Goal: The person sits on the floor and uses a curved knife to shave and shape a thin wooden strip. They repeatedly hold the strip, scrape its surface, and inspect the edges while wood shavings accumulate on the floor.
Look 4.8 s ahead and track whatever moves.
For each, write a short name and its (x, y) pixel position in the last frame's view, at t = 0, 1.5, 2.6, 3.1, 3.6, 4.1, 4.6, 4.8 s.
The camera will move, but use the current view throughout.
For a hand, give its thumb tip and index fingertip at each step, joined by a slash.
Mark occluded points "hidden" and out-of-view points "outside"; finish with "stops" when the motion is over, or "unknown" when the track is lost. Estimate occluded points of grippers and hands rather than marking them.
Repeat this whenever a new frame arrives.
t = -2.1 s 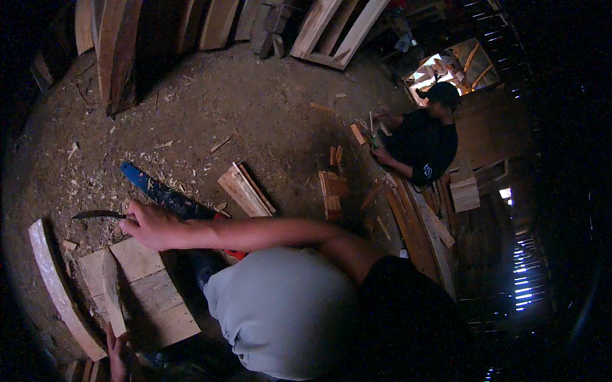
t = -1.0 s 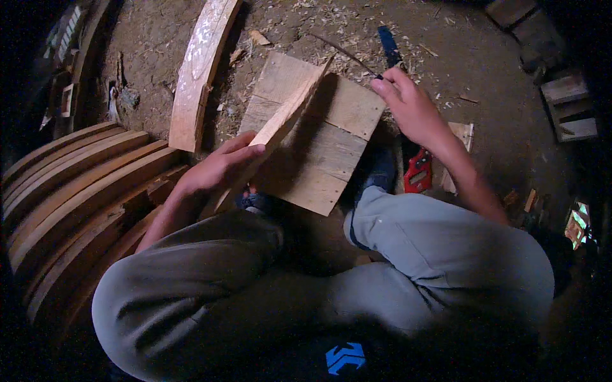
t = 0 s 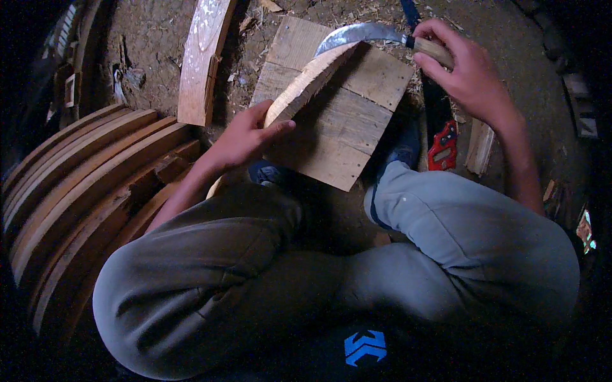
tapered wooden strip: (281, 112) (248, 107) (250, 116) (274, 116) (272, 116) (276, 113) (202, 78) (203, 92)
curved knife with wooden handle: (390, 34) (369, 35) (359, 60) (374, 40) (376, 53) outside hidden hidden
left hand: (290, 127)/(286, 116) (243, 129)/(242, 105) (255, 129)/(257, 104) (279, 131)/(277, 114) (280, 132)/(277, 112) (282, 131)/(279, 114) (220, 94)/(217, 89) (216, 107)/(217, 96)
right hand: (420, 56)/(422, 35) (384, 55)/(385, 40) (376, 73)/(380, 59) (404, 52)/(408, 46) (404, 61)/(411, 56) (447, 13)/(448, 9) unknown

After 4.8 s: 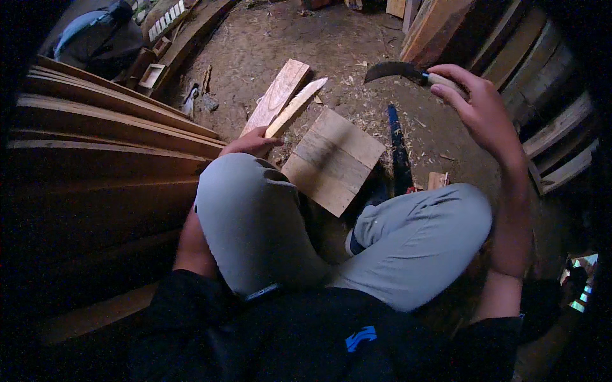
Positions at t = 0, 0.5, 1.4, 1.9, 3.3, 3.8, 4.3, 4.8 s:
tapered wooden strip: (274, 131) (279, 133) (270, 57) (326, 54) (338, 94) (329, 87) (325, 76) (309, 78)
curved knife with wooden handle: (416, 73) (364, 157) (365, 136) (346, 141) (369, 139) (344, 134) (347, 153) (347, 154)
left hand: (281, 141)/(278, 138) (281, 149)/(277, 145) (293, 60)/(282, 58) (354, 22)/(342, 31) (365, 63)/(338, 57) (347, 54)/(323, 50) (339, 47)/(317, 45) (320, 51)/(302, 50)
right hand: (439, 87)/(436, 76) (379, 167)/(381, 150) (376, 145)/(389, 137) (358, 145)/(366, 142) (380, 146)/(391, 144) (353, 140)/(361, 141) (362, 167)/(366, 164) (279, 283)/(271, 267)

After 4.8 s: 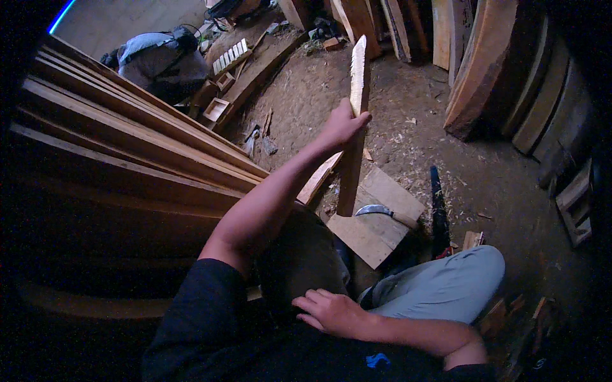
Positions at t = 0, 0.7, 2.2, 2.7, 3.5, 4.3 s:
tapered wooden strip: (357, 139) (335, 131) (322, 140) (327, 138) (328, 145) (335, 166)
left hand: (367, 115)/(351, 112) (344, 106)/(330, 105) (336, 120)/(325, 116) (341, 121)/(330, 115) (346, 128)/(339, 127) (362, 146)/(353, 144)
right hand: (303, 318)/(299, 303) (297, 314)/(292, 301) (302, 322)/(300, 318) (307, 317)/(304, 313) (334, 302)/(326, 300) (399, 223)/(401, 217)

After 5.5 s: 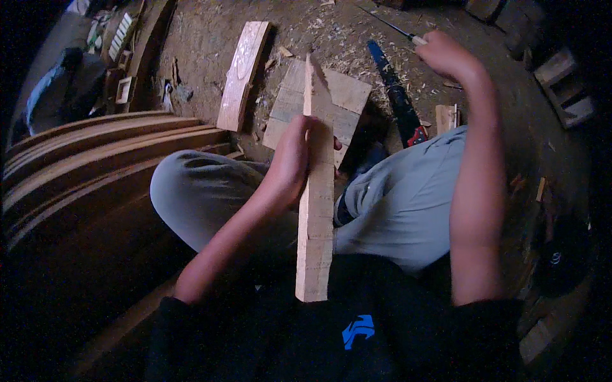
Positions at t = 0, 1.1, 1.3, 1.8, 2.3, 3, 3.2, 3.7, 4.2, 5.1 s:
tapered wooden strip: (319, 167) (341, 210) (342, 216) (348, 225) (351, 225) (349, 227) (349, 227) (337, 222) (333, 211) (346, 194)
curved knife with wooden handle: (402, 32) (368, 119) (358, 139) (371, 176) (369, 182) (370, 185) (370, 185) (366, 168) (391, 153) (369, 189)
left hand: (309, 114)/(333, 128) (332, 180)/(342, 185) (342, 190)/(346, 188) (347, 194)/(350, 193) (349, 197)/(352, 193) (347, 198)/(352, 197) (347, 199)/(353, 198) (327, 177)/(341, 185) (304, 168)/(337, 167) (335, 157)/(347, 153)
right hand: (418, 48)/(424, 49) (385, 124)/(401, 131) (380, 148)/(397, 152) (390, 190)/(406, 191) (389, 192)/(406, 195) (387, 196)/(404, 197) (387, 195)/(404, 197) (384, 177)/(404, 182) (408, 171)/(422, 175) (352, 231)/(360, 218)

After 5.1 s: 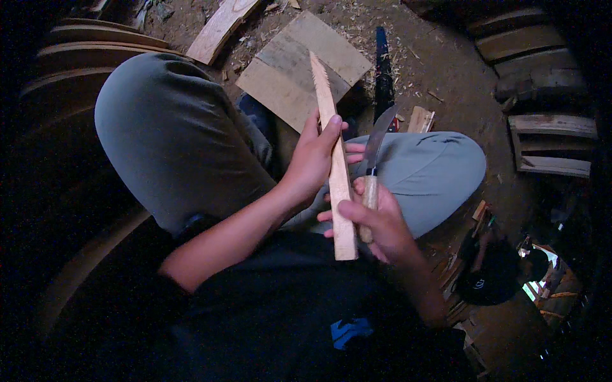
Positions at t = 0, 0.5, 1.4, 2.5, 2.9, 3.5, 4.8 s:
tapered wooden strip: (337, 158) (398, 139) (421, 96) (421, 49) (420, 23) (414, 12) (403, 2)
curved knife with wooden handle: (372, 158) (434, 132) (444, 65) (509, 20) hidden hidden (484, 20)
left hand: (334, 114)/(340, 115) (344, 145)/(344, 142) (349, 153)/(354, 148) (435, 58)/(453, 8) (437, 4)/outside (455, 2)/outside outside
right hand: (343, 201)/(348, 187) (416, 167)/(421, 160) (449, 97)/(441, 107) (420, 6)/(397, 36) (525, 13)/(507, 10) unknown

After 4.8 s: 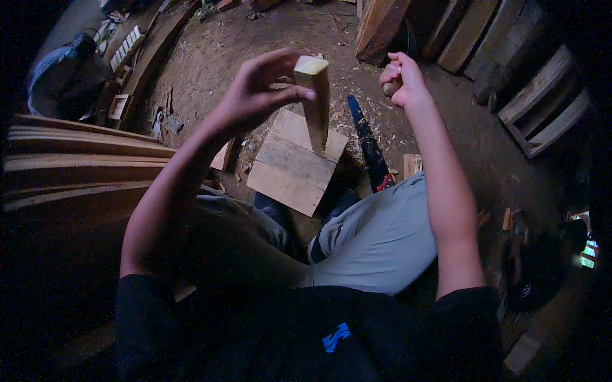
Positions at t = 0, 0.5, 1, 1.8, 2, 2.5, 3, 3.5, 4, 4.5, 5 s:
tapered wooden strip: (317, 107) (284, 72) (243, 59) (231, 50) (228, 45) (228, 56) (229, 57) (232, 68) (227, 69) (203, 73) (213, 83)
curved knife with wooden handle: (409, 53) (393, 57) (348, 72) (366, 59) (368, 58) (354, 66) (353, 74) (343, 85) (339, 96) (348, 79) (355, 52)
left hand: (310, 96)/(307, 60) (200, 9)/(211, 13) (129, 44)/(140, 43) (133, 45)/(140, 43) (137, 39)/(146, 31) (145, 36)/(143, 38) (148, 39)/(151, 40) (154, 37)/(152, 39) (175, 31)/(170, 35) (188, 21)/(194, 20) (225, 35)/(231, 31)
right hand: (389, 52)/(402, 66) (371, 58)/(385, 70) (330, 80)/(329, 89) (337, 73)/(354, 74) (342, 72)/(346, 74) (329, 76)/(328, 83) (325, 83)/(328, 92) (327, 92)/(320, 99) (320, 104)/(320, 111) (335, 95)/(345, 97) (346, 66)/(359, 66)

